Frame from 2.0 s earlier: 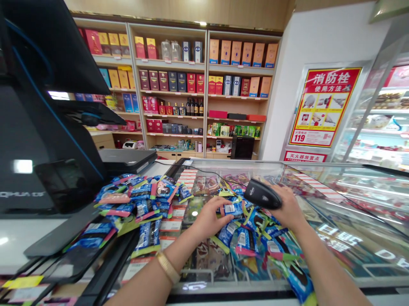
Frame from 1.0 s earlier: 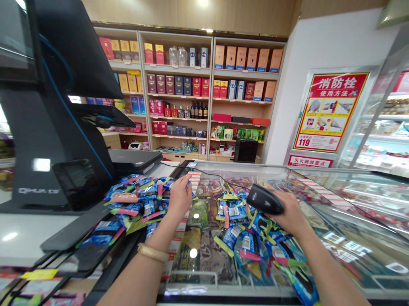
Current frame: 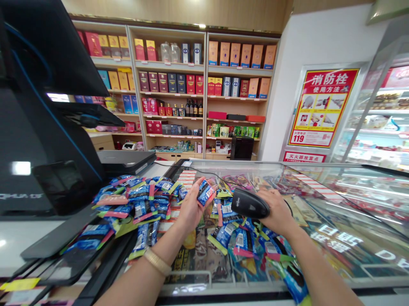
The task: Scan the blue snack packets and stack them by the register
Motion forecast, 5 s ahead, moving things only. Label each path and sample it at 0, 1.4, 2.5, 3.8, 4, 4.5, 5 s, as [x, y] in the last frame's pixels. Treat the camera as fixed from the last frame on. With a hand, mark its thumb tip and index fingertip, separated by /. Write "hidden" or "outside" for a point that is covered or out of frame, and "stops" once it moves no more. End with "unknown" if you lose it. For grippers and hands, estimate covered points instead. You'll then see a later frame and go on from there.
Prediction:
black barcode scanner: [250, 204] [258, 197] [251, 203] [260, 195] [260, 195] stops
blue snack packet: [206, 195] [214, 215] [214, 215] hidden hidden hidden hidden
blue snack packet: [180, 192] hidden [203, 195] [213, 200] hidden hidden hidden
blue snack packet: hidden [167, 187] [167, 187] [167, 187] [171, 189] [182, 194] [185, 183]
left hand: [198, 183]/[204, 178] [195, 202]/[195, 197] [204, 201]/[204, 185] [214, 198]/[212, 182] [185, 185]/[178, 171] [177, 187]/[176, 185] [188, 184]/[191, 183]
right hand: [256, 210]/[251, 205] [261, 204]/[256, 194] [257, 209]/[251, 200] [261, 202]/[259, 191] [261, 203]/[259, 194] stops

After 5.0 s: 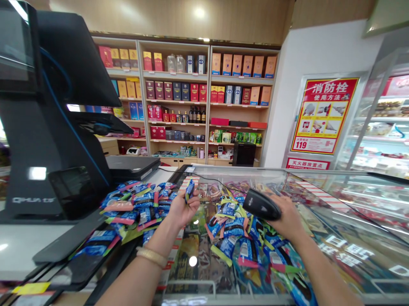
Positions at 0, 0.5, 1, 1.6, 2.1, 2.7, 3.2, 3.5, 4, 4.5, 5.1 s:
black barcode scanner: [262, 205] [255, 210] [253, 212] [266, 201] [267, 201] [265, 203] [260, 208] [254, 213] [252, 214] [266, 202] [273, 198]
blue snack packet: [190, 190] [202, 199] [207, 202] [222, 209] [225, 211] hidden hidden hidden hidden hidden hidden
blue snack packet: hidden [184, 200] [184, 200] [184, 200] [187, 200] [189, 200] [198, 190] [212, 195] [215, 197] [229, 206] hidden
left hand: [193, 190]/[196, 189] [207, 199]/[215, 188] [210, 198]/[220, 192] [232, 217]/[224, 190] [202, 197]/[198, 184] [189, 206]/[186, 198] [200, 196]/[199, 186] [210, 204]/[213, 190] [212, 206]/[217, 193] [227, 213]/[225, 205] [236, 220]/[232, 194]
right hand: [265, 212]/[260, 202] [260, 216]/[253, 206] [256, 218]/[253, 210] [266, 209]/[265, 201] [266, 207]/[265, 199] [266, 209]/[263, 199] [263, 214]/[258, 203] [258, 218]/[253, 211] [256, 220]/[252, 213] [266, 209]/[265, 201] [272, 205]/[272, 196]

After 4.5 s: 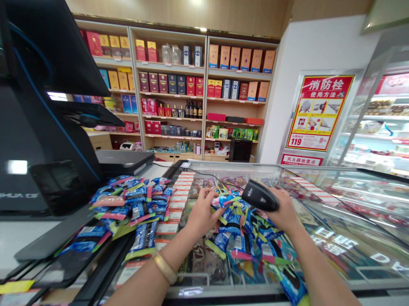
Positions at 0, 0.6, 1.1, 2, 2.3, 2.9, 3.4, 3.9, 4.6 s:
black barcode scanner: [260, 196] [268, 193] [264, 194] [260, 196] [258, 197] [250, 206] [238, 214] [249, 205] [259, 195]
blue snack packet: hidden hidden hidden [192, 185] [193, 192] [202, 195] [208, 200] [201, 203] [210, 202]
left hand: [222, 208]/[220, 200] [230, 215]/[227, 189] [167, 195]/[167, 174] [191, 178]/[194, 184] [193, 194]/[195, 191] [203, 204]/[200, 193] [202, 210]/[207, 196] [204, 209]/[198, 199] [198, 206]/[197, 194]
right hand: [260, 204]/[259, 196] [267, 200]/[267, 191] [263, 201]/[263, 193] [260, 202]/[260, 194] [259, 205]/[258, 197] [255, 212]/[249, 202] [246, 216]/[241, 210] [255, 211]/[249, 201] [263, 203]/[261, 194]

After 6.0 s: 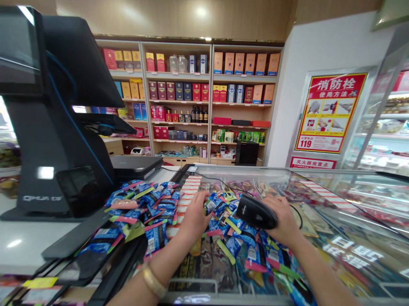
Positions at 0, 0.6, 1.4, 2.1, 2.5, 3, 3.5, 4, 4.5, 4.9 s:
black barcode scanner: [256, 212] [249, 219] [261, 206] [252, 198] [244, 187] [245, 197] [237, 206] [245, 197] stops
blue snack packet: [210, 205] [211, 206] [216, 211] hidden hidden hidden hidden hidden hidden hidden
blue snack packet: [155, 238] [155, 238] [170, 221] [182, 208] [201, 193] [198, 194] [201, 198] [208, 204] [209, 208] hidden
left hand: [209, 211]/[211, 198] [208, 213]/[211, 200] [185, 226]/[186, 203] [186, 215]/[187, 203] [195, 185]/[199, 185] [202, 203]/[197, 189] [202, 207]/[204, 200] [209, 211]/[211, 197] [189, 205]/[192, 190] [176, 209]/[179, 206]
right hand: [262, 218]/[256, 209] [257, 225]/[250, 216] [267, 212]/[261, 203] [258, 205]/[253, 197] [248, 194]/[246, 189] [247, 204]/[244, 198] [242, 212]/[238, 209] [248, 205]/[243, 196] stops

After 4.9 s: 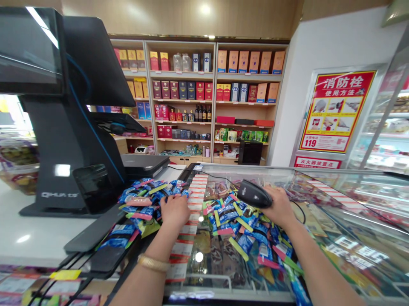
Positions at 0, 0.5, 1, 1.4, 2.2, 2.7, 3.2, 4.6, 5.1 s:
black barcode scanner: [255, 195] [254, 194] [254, 195] [253, 199] [255, 195] [258, 193] [256, 193] [249, 202] [246, 205]
blue snack packet: hidden hidden [184, 189] [198, 189] [212, 192] [217, 205] hidden hidden hidden
blue snack packet: hidden hidden hidden hidden [176, 215] [176, 215] hidden [198, 194] [203, 196]
left hand: [186, 207]/[188, 203] [183, 204]/[186, 200] [184, 190]/[184, 184] [197, 193]/[199, 191] [212, 194]/[208, 190] [218, 210]/[219, 197] [188, 212]/[187, 208] [205, 199]/[199, 190] [206, 199]/[202, 191]
right hand: [258, 202]/[255, 195] [258, 203]/[255, 196] [258, 202]/[255, 195] [257, 206]/[253, 200] [258, 203]/[253, 194] [261, 201]/[258, 192] [260, 201]/[257, 194] [255, 208]/[250, 202] [252, 210]/[249, 206]

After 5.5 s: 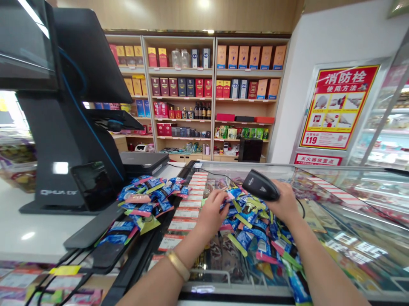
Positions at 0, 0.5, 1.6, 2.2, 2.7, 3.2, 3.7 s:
black barcode scanner: [261, 186] [260, 188] [255, 189] [253, 190] stops
blue snack packet: [122, 228] [122, 228] hidden [145, 227] [175, 198] [208, 186] [211, 186]
pink snack packet: [137, 199] [137, 199] [163, 202] [160, 206] stops
left hand: [226, 204]/[230, 198] [221, 202]/[224, 185] [160, 213]/[159, 195] [149, 228]/[147, 211] [185, 202]/[176, 195] [214, 193]/[212, 188] [215, 193]/[211, 187]
right hand: [264, 195]/[261, 187] [263, 195]/[260, 187] [257, 197]/[256, 190] [257, 197]/[255, 190] stops

